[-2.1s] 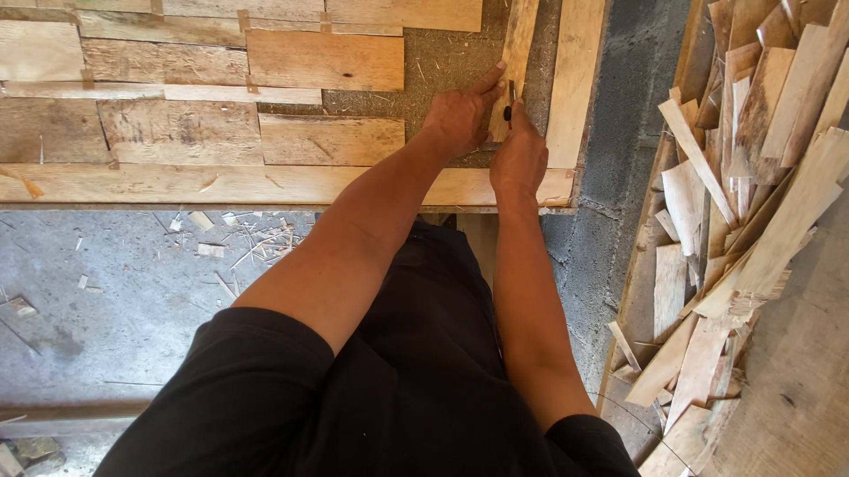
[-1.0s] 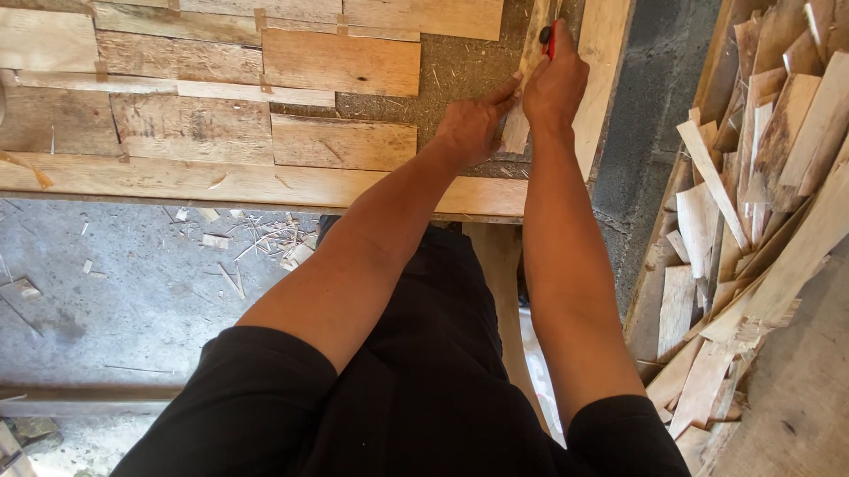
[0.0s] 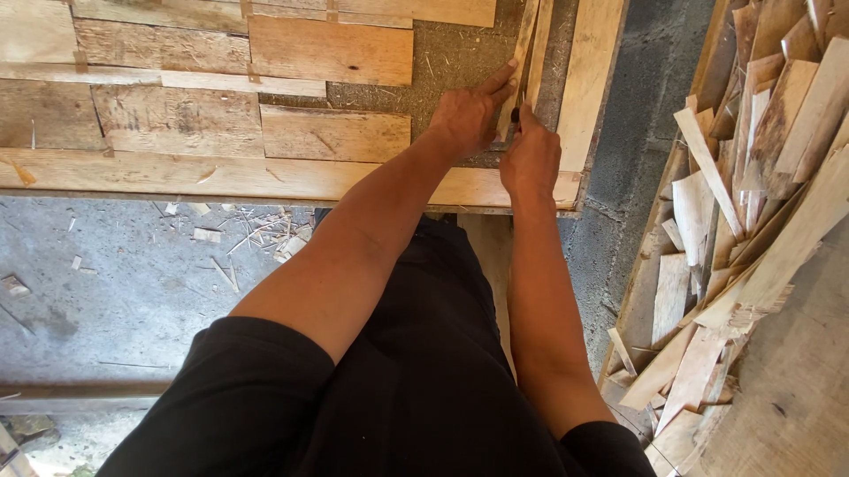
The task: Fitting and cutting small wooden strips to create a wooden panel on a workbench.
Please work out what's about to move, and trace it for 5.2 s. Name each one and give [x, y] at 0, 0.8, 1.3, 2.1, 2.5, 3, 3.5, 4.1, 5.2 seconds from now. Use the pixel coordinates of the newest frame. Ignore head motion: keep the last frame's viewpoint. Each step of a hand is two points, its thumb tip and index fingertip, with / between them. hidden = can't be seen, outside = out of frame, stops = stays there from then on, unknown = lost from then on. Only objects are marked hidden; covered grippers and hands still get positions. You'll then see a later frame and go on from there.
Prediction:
red utility knife: [517, 114] [551, 124] [559, 114] [530, 119] [527, 118] [524, 122] [525, 129] [539, 159] [534, 102]
narrow wood strip with dark marks: [520, 64] [521, 64] [522, 64] [525, 67] [523, 67] [525, 64] [527, 61] [535, 47] [456, 100]
narrow pale wood strip: [537, 60] [539, 62] [563, 47] stops
left hand: [491, 139]/[511, 79] [493, 141]/[512, 81] [493, 143]/[512, 80] [496, 146]/[516, 81] [496, 143]/[515, 80] [497, 137]/[519, 76] [500, 136]/[520, 71] [503, 129]/[523, 68] [474, 118]/[463, 113]
right hand: [522, 135]/[527, 100] [520, 128]/[557, 111] [541, 124]/[561, 100] [522, 133]/[538, 101] [523, 132]/[536, 99] [522, 141]/[533, 108] [521, 147]/[532, 114] [531, 172]/[536, 143] [524, 121]/[550, 92]

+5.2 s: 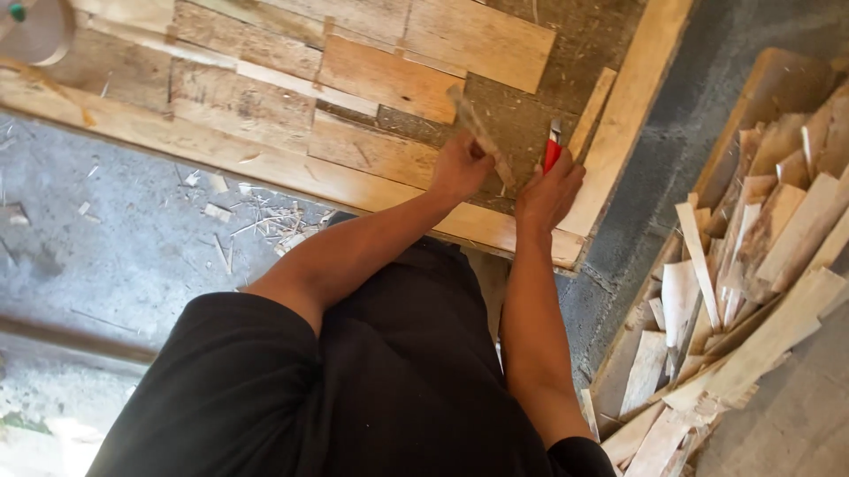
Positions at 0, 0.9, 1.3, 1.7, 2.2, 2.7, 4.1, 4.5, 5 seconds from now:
red utility knife: [552, 151] [534, 159] stops
narrow wood strip with dark marks: [482, 136] [354, 152] [349, 145] [354, 146] [352, 128] [354, 130] [376, 125] stops
left hand: [494, 156]/[486, 149] [347, 136]/[344, 143] [343, 131]/[338, 138] [348, 129]/[346, 134] [333, 166]/[325, 147] [340, 172]/[324, 139] [345, 171]/[328, 128] [344, 171]/[330, 129] [337, 169]/[324, 131]
right hand: [538, 169]/[566, 149] [389, 162]/[392, 165] [379, 161]/[384, 165] [382, 171]/[382, 152] [403, 150]/[398, 136] [405, 148]/[401, 132] [439, 135]/[440, 124] [438, 130]/[445, 126] [441, 130]/[445, 130]

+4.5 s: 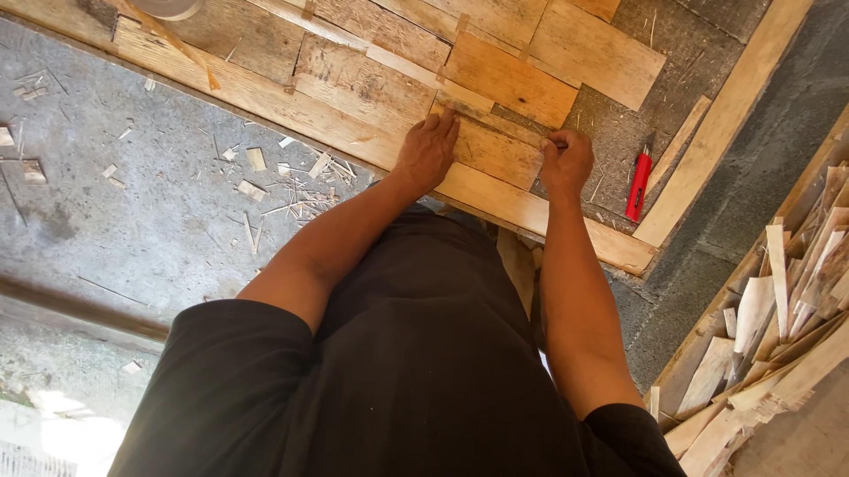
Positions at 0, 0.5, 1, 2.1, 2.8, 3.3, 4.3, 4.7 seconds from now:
red utility knife: [639, 183] [639, 183] [639, 183] [649, 173] [657, 125] stops
narrow wood strip with dark marks: [495, 122] [496, 120] [639, 122] [625, 138] [623, 138] [621, 138] [628, 138] [629, 138]
left hand: [454, 158]/[455, 116] [453, 154]/[456, 117] [452, 153]/[451, 133] [582, 177]/[618, 145] [582, 171]/[608, 149] [580, 175]/[607, 149] [578, 184]/[615, 148] [579, 184]/[620, 148]
right hand: [545, 142]/[552, 139] [551, 141]/[555, 142] [592, 176]/[592, 178] [624, 183]/[640, 185] [635, 141]/[662, 119] stops

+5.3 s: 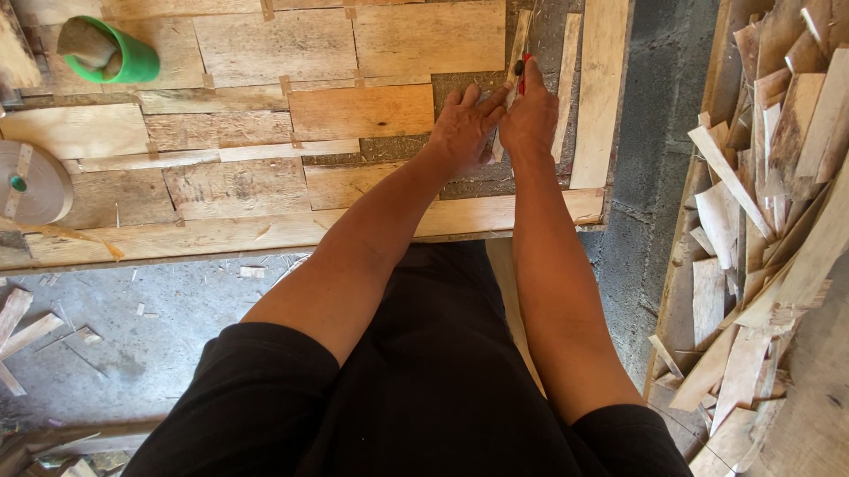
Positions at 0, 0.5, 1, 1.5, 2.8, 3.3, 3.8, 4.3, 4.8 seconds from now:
red utility knife: [523, 74] [520, 84] [518, 99] [515, 113] [508, 147] [507, 161] [505, 172] [526, 177] [533, 129]
right hand: [516, 102]/[536, 57] [517, 107]/[530, 67] [516, 120]/[528, 80] [516, 136]/[528, 97] [505, 168]/[520, 130] [503, 184]/[518, 149] [503, 202]/[515, 166] [522, 199]/[530, 164] [528, 153]/[541, 111]

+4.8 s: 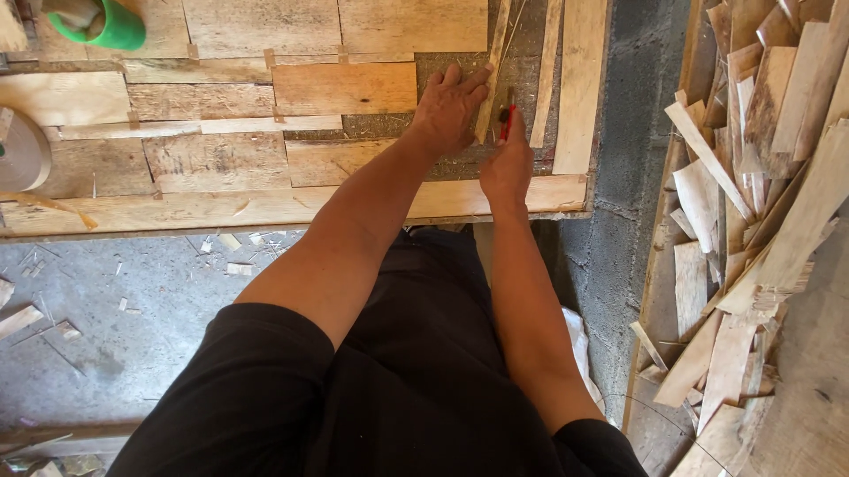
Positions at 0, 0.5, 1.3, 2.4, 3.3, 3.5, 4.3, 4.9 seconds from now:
red utility knife: [507, 122] [494, 122] [477, 146] [472, 166] [537, 132] [545, 133] [522, 88] [498, 117]
thin wood sliver: [511, 37] [511, 37] [511, 37] [511, 37] [526, 50] [519, 46] hidden hidden
left hand: [467, 142]/[483, 85] [469, 143]/[484, 83] [475, 143]/[476, 81] [467, 130]/[481, 74] [486, 109]/[484, 98] [494, 91]/[485, 87] [481, 283]/[471, 267] [339, 230]/[335, 229]
right hand: [502, 146]/[515, 104] [498, 143]/[508, 106] [482, 168]/[496, 132] [472, 199]/[489, 158] [518, 144]/[538, 133] [526, 144]/[545, 132] [525, 100]/[549, 88] [471, 107]/[489, 99]

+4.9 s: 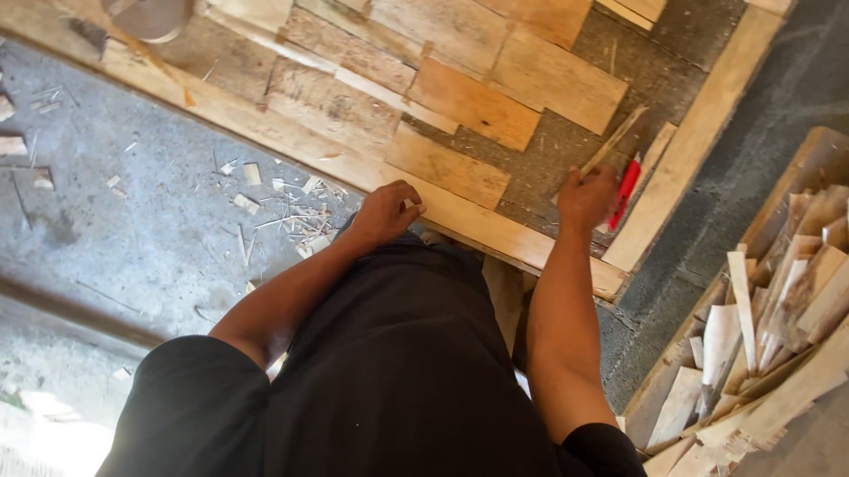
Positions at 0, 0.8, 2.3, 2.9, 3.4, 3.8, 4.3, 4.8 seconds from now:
narrow wood strip with dark marks: [602, 154] [451, 163] [443, 160] [452, 135] [455, 130] [457, 133] [468, 140] [479, 140]
left hand: [423, 209]/[417, 207] [430, 152]/[436, 152] [423, 150]/[431, 145] [427, 157]/[425, 152] [427, 172]/[422, 145] [425, 166]/[424, 131] stops
right hand: [572, 169]/[590, 170] [449, 187]/[450, 165] [447, 171]/[451, 175] [474, 159]/[475, 145] [482, 151]/[483, 139] [480, 152]/[482, 141] [500, 155]/[504, 142] [536, 164]/[539, 163]

